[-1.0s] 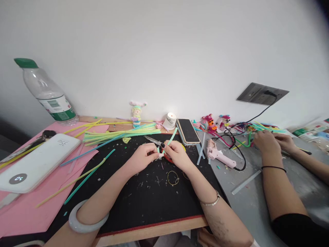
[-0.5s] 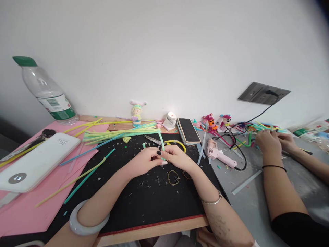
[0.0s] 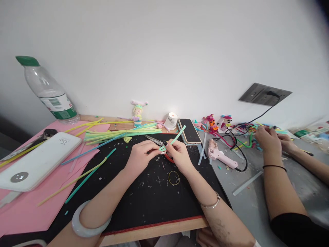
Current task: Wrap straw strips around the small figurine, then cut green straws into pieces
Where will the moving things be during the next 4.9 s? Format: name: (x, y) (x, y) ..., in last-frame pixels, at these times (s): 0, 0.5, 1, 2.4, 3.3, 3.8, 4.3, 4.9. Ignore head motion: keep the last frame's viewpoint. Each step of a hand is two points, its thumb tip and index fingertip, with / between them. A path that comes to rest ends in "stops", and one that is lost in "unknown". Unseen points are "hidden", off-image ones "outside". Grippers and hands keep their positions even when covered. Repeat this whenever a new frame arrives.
mint green pipe cleaner: (176, 137) (177, 138) (181, 142) (174, 144) (166, 145) (173, 142) (176, 141) (176, 141)
short green pipe cleaner piece: hidden hidden hidden (155, 153) (155, 152) (156, 148) (157, 146) (158, 144)
left hand: (161, 149)/(160, 152) (159, 149)/(162, 151) (161, 149)/(163, 147) (150, 146)/(150, 141) (155, 153)/(153, 153) (156, 148)/(155, 146) (160, 146)/(159, 143) (157, 142)/(157, 142)

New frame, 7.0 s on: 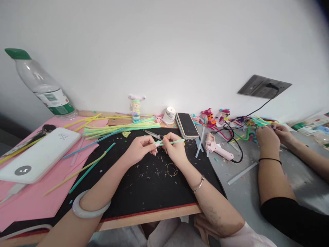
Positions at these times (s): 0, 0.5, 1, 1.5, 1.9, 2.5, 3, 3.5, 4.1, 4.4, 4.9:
mint green pipe cleaner: (174, 142) (177, 141) (175, 141) (175, 140) (175, 133) (177, 133) (174, 135) (176, 135) (171, 134) stops

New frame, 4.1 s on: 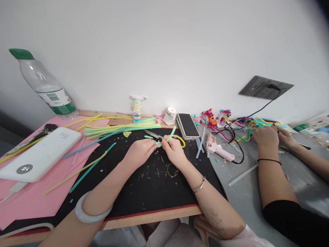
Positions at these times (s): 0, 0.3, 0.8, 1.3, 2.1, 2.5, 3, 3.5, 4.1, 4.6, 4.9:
small green and white figurine: (158, 144) (159, 145) (159, 143) (158, 144) (160, 142) (160, 142) (160, 142) (160, 142) (145, 133) (138, 128) (134, 126)
mint green pipe cleaner: (171, 134) (170, 134) (172, 136) (170, 136) (174, 134) (175, 134) (174, 134) (174, 132) (145, 121) (137, 115) (132, 112)
scissors with red and yellow handles: (160, 138) (160, 138) (160, 138) (160, 138) (160, 138) (160, 138) (160, 138) (160, 138) (162, 139) (165, 134) (168, 133)
left hand: (157, 145)/(154, 150) (158, 145)/(154, 150) (158, 145)/(155, 149) (157, 145)/(154, 150) (157, 144)/(159, 145) (157, 143)/(159, 145) (157, 143)/(158, 145) (158, 143)/(160, 144) (148, 133)/(147, 133) (140, 128)/(141, 129) (135, 126)/(138, 127)
right hand: (161, 140)/(165, 148) (161, 140)/(165, 148) (162, 139)/(166, 147) (162, 140)/(164, 148) (164, 137)/(167, 146) (165, 136)/(168, 145) (164, 136)/(166, 145) (168, 134)/(169, 144) (169, 146)/(170, 137) (165, 142)/(173, 143) (166, 140)/(174, 142)

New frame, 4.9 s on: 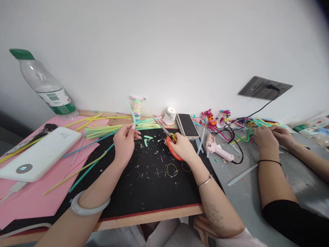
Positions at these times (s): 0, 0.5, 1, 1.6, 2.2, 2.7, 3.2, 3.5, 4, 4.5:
small green and white figurine: (134, 126) (141, 128) (148, 133) (150, 135) (151, 140) hidden hidden hidden (141, 130) (157, 137)
mint green pipe cleaner: (132, 113) (142, 113) (152, 119) (154, 122) hidden hidden hidden hidden hidden hidden
scissors with red and yellow handles: (168, 133) (161, 139) (162, 140) (165, 142) (169, 133) (169, 133) (169, 133) (169, 132) (166, 136) (164, 135)
left hand: (135, 126)/(138, 127) (142, 128)/(144, 130) (149, 132)/(150, 137) (153, 135)/(152, 139) (151, 140)/(153, 139) (157, 136)/(157, 128) (155, 134)/(155, 132) (152, 134)/(154, 133) (146, 129)/(146, 128) (158, 137)/(154, 136)
right hand: (166, 140)/(174, 142) (161, 148)/(170, 147) (163, 149)/(172, 148) (171, 151)/(176, 152) (172, 141)/(178, 144) (172, 141)/(178, 143) (172, 141)/(179, 143) (172, 140)/(179, 143) (170, 142)/(174, 140) (167, 138)/(163, 135)

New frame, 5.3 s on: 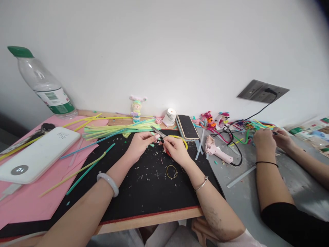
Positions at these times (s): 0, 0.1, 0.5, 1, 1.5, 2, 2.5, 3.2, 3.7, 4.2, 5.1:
small green and white figurine: (158, 137) (158, 137) (162, 144) (163, 144) (164, 143) (165, 149) (165, 155) (163, 142) (164, 137) (156, 141) (159, 138)
left hand: (160, 136)/(159, 140) (160, 136)/(158, 141) (163, 143)/(157, 149) (166, 157)/(160, 160) (165, 144)/(161, 149) (166, 152)/(160, 160) (168, 157)/(159, 164) (160, 143)/(159, 147) (156, 136)/(156, 141) (150, 141)/(149, 139) (151, 140)/(148, 141)
right hand: (164, 141)/(162, 147) (164, 141)/(163, 148) (165, 139)/(168, 147) (160, 149)/(170, 154) (167, 136)/(170, 145) (164, 143)/(170, 151) (163, 147)/(171, 153) (168, 135)/(171, 146) (170, 135)/(172, 143) (163, 143)/(160, 144) (166, 141)/(162, 142)

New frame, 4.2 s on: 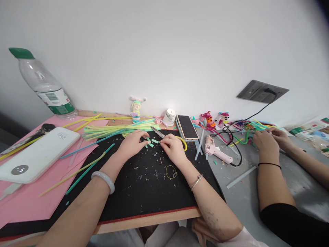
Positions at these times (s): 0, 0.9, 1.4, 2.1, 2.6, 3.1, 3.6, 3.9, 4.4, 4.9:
left hand: (150, 141)/(149, 139) (150, 140)/(147, 141) (154, 138)/(153, 136) (155, 135)/(152, 133) (157, 139)/(155, 138) (157, 136)/(153, 142) (158, 136)/(159, 135) (160, 141)/(159, 140) (160, 142)/(158, 140) (156, 140)/(158, 142)
right hand: (162, 143)/(159, 144) (165, 141)/(162, 142) (166, 140)/(163, 140) (167, 140)/(163, 140) (164, 143)/(161, 144) (163, 142)/(160, 139) (165, 138)/(164, 138) (164, 140)/(162, 139) (164, 140)/(163, 140) (169, 139)/(167, 138)

